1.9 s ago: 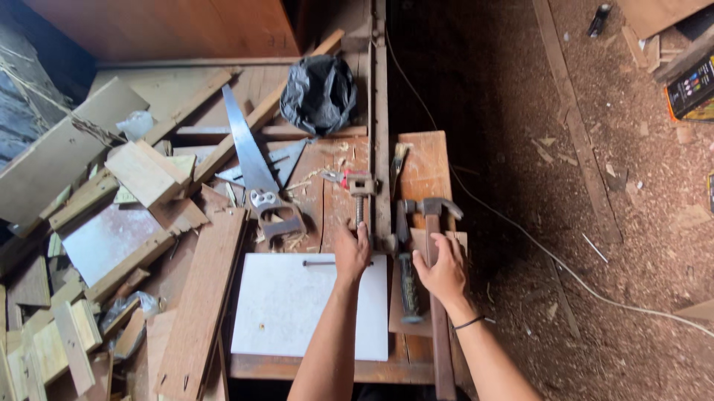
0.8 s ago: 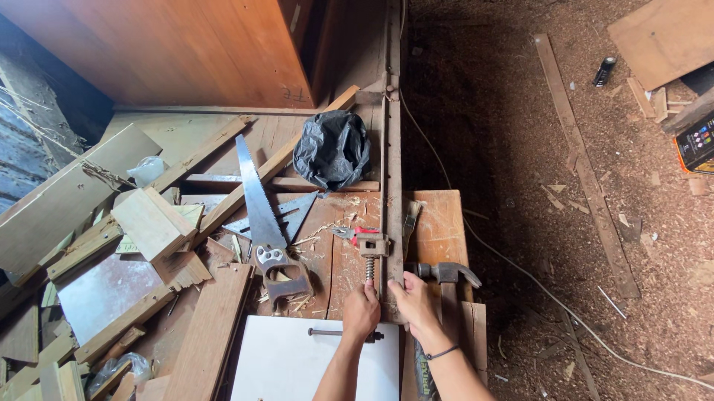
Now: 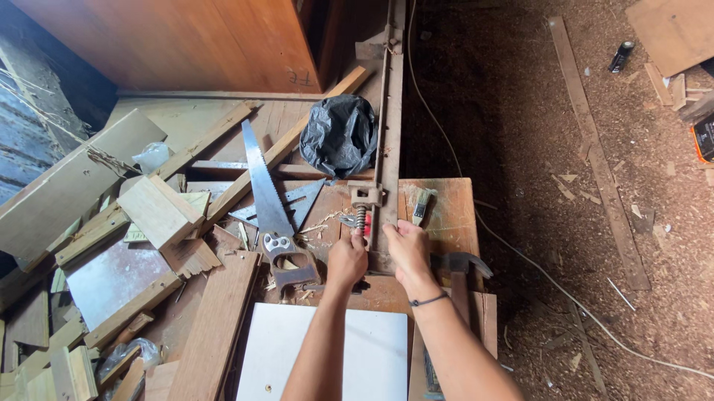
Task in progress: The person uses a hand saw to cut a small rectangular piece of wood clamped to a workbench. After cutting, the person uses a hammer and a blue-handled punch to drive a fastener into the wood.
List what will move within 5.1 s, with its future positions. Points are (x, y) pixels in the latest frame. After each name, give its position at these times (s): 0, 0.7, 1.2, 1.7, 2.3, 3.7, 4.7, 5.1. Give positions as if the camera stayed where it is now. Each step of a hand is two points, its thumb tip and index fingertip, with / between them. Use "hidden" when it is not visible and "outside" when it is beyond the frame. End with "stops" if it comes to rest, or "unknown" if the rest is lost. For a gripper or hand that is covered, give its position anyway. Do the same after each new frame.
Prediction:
long metal bar clamp: (389, 136) (365, 118) (363, 111) (364, 133) (372, 186) stops
claw hammer with wooden handle: (460, 295) (460, 295) (460, 295) (460, 295) (460, 295) outside outside outside
chisel with blue-capped handle: (431, 368) (431, 368) (431, 368) (431, 368) (445, 339) outside (524, 380) (510, 387)
left hand: (357, 231)/(360, 247) (334, 205)/(334, 218) (335, 208)/(337, 207) (341, 209)/(331, 200) (454, 325)/(429, 290) (416, 369)/(420, 347) (486, 276)/(471, 282) (470, 275)/(456, 289)
right hand: (385, 225)/(393, 223) (353, 198)/(353, 203) (343, 203)/(345, 202) (375, 212)/(373, 205) (447, 291)/(453, 277) (449, 340)/(464, 318) (542, 274)/(554, 276) (551, 277)/(565, 280)

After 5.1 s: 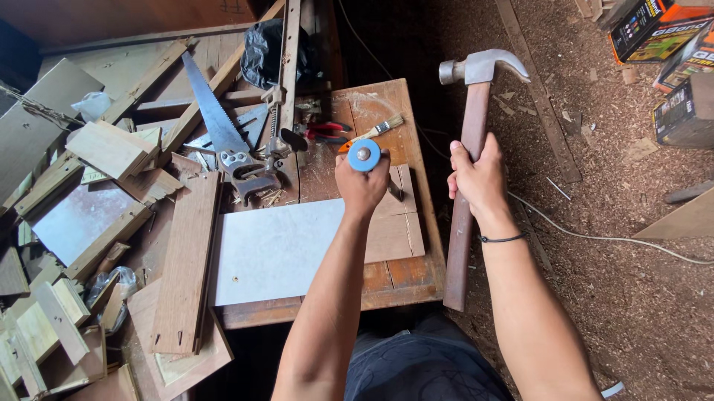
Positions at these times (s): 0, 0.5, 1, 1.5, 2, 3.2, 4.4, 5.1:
claw hammer with wooden handle: (472, 145) (469, 143) (469, 141) (466, 130) (448, 135) (435, 54) (424, 137) (549, 23)
chisel with blue-capped handle: (367, 159) (368, 159) (381, 152) (383, 157) (384, 149) stops
left hand: (386, 150)/(377, 165) (385, 149)/(378, 165) (399, 150)/(388, 153) (402, 151)/(400, 151) (403, 144)/(397, 147) (402, 138)/(399, 143) (399, 145)/(397, 143) (404, 144)/(399, 146)
right hand: (452, 143)/(465, 145) (449, 142)/(462, 143) (448, 142)/(460, 141) (445, 140)/(461, 131) (429, 145)/(433, 134) (419, 81)/(441, 72) (397, 135)/(427, 133) (462, 61)/(490, 70)

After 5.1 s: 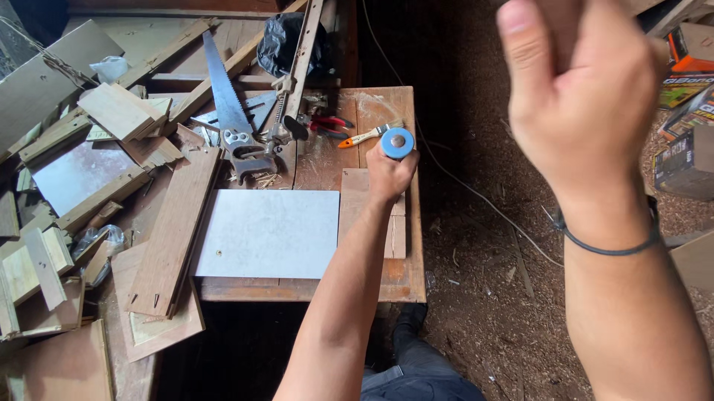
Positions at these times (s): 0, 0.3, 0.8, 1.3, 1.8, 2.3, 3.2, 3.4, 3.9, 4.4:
claw hammer with wooden handle: (563, 28) (459, 111) (463, 109) (466, 107) (450, 124) (436, 139) (454, 131) (467, 92) (485, 112) (571, 54)
right hand: (482, 61)/(505, 76) (431, 119)/(460, 121) (519, 50)/(531, 51) (443, 121)/(471, 123) (510, 45)/(528, 66) (420, 139)/(444, 134) (434, 134)/(462, 133) (452, 119)/(474, 118) (449, 123)/(475, 109) (521, 79)/(523, 83)

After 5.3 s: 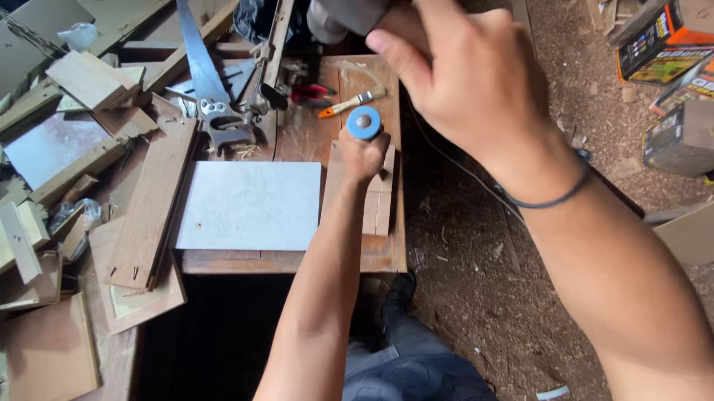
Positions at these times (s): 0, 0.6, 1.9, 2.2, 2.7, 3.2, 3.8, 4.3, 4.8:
claw hammer with wooden handle: (407, 31) (402, 80) (514, 88) (519, 85) (481, 88) (438, 90) (456, 41) (427, 88) (423, 99)
chisel with blue-capped handle: (366, 128) (365, 134) (394, 133) (390, 133) (385, 130) (380, 139) (383, 135) (404, 131) (384, 130)
left hand: (387, 138)/(382, 140) (379, 137)/(378, 136) (407, 138)/(402, 138) (403, 138)/(398, 138) (400, 137)/(397, 136) (397, 143)/(393, 144) (397, 135)/(394, 138) (418, 132)/(417, 127) (400, 132)/(398, 130)
right hand: (392, 73)/(423, 66) (372, 74)/(404, 67) (490, 96)/(521, 112) (497, 94)/(527, 112) (455, 96)/(475, 97) (420, 97)/(442, 89) (413, 88)/(440, 81) (415, 73)/(454, 67) (400, 99)/(427, 91)

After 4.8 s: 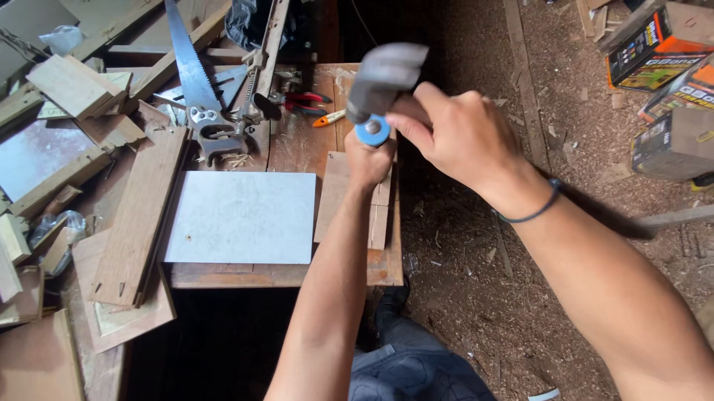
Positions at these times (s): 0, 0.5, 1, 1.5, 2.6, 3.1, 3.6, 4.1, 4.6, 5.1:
claw hammer with wooden handle: (413, 108) (369, 78) (375, 39) (476, 87) (488, 107) (482, 109) (471, 107) (453, 93) (432, 76) (405, 55)
chisel with blue-capped handle: (373, 134) (348, 134) (350, 131) (343, 136) (340, 130) (334, 141) (347, 147) (351, 141) (357, 138) (372, 145)
left hand: (389, 136)/(387, 134) (368, 136)/(367, 132) (370, 135)/(368, 133) (367, 138)/(363, 132) (361, 136)/(361, 135) (355, 144)/(353, 143) (364, 153)/(363, 154) (370, 148)/(365, 151) (373, 152)/(371, 146) (384, 148)/(380, 142)
right hand: (389, 109)/(416, 99) (353, 98)/(376, 74) (343, 80)/(365, 54) (439, 82)/(450, 103) (459, 90)/(461, 117) (455, 91)/(457, 117) (442, 98)/(449, 122) (395, 96)/(428, 80) (397, 105)/(423, 100) (414, 73)/(444, 91)

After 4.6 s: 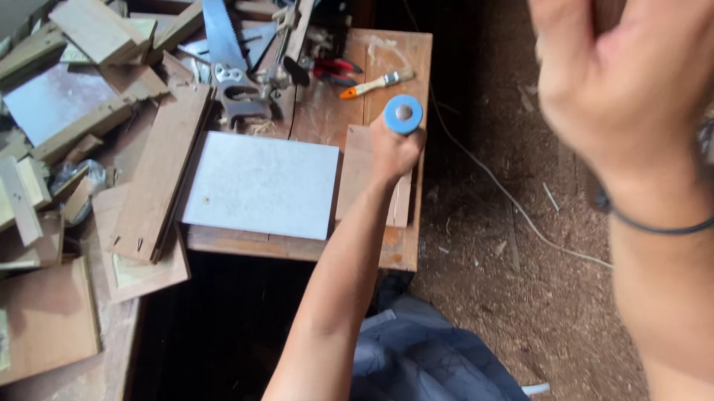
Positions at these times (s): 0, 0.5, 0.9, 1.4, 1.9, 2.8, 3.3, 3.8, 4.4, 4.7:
claw hammer with wooden handle: (514, 57) (495, 30) (509, 21) (491, 94) (511, 23) (479, 79) (464, 105) (513, 44) (596, 126) (642, 156)
chisel with blue-capped handle: (403, 118) (418, 128) (419, 125) (411, 113) (409, 126) (410, 128) (412, 123) (409, 139) (392, 129) (355, 137)
left hand: (417, 135)/(417, 129) (430, 132)/(427, 125) (431, 132)/(430, 122) (420, 128)/(420, 123) (418, 136)/(416, 136) (421, 138)/(418, 137) (419, 135)/(419, 131) (421, 144)/(420, 139) (411, 140)/(410, 138) (374, 136)/(365, 126)
right hand: (476, 83)/(501, 81) (503, 49)/(527, 73) (497, 89)/(519, 91) (454, 93)/(499, 90) (470, 63)/(509, 58) (468, 88)/(503, 82) (444, 104)/(484, 102) (465, 67)/(496, 64) (558, 110)/(570, 129) (602, 121)/(599, 138)

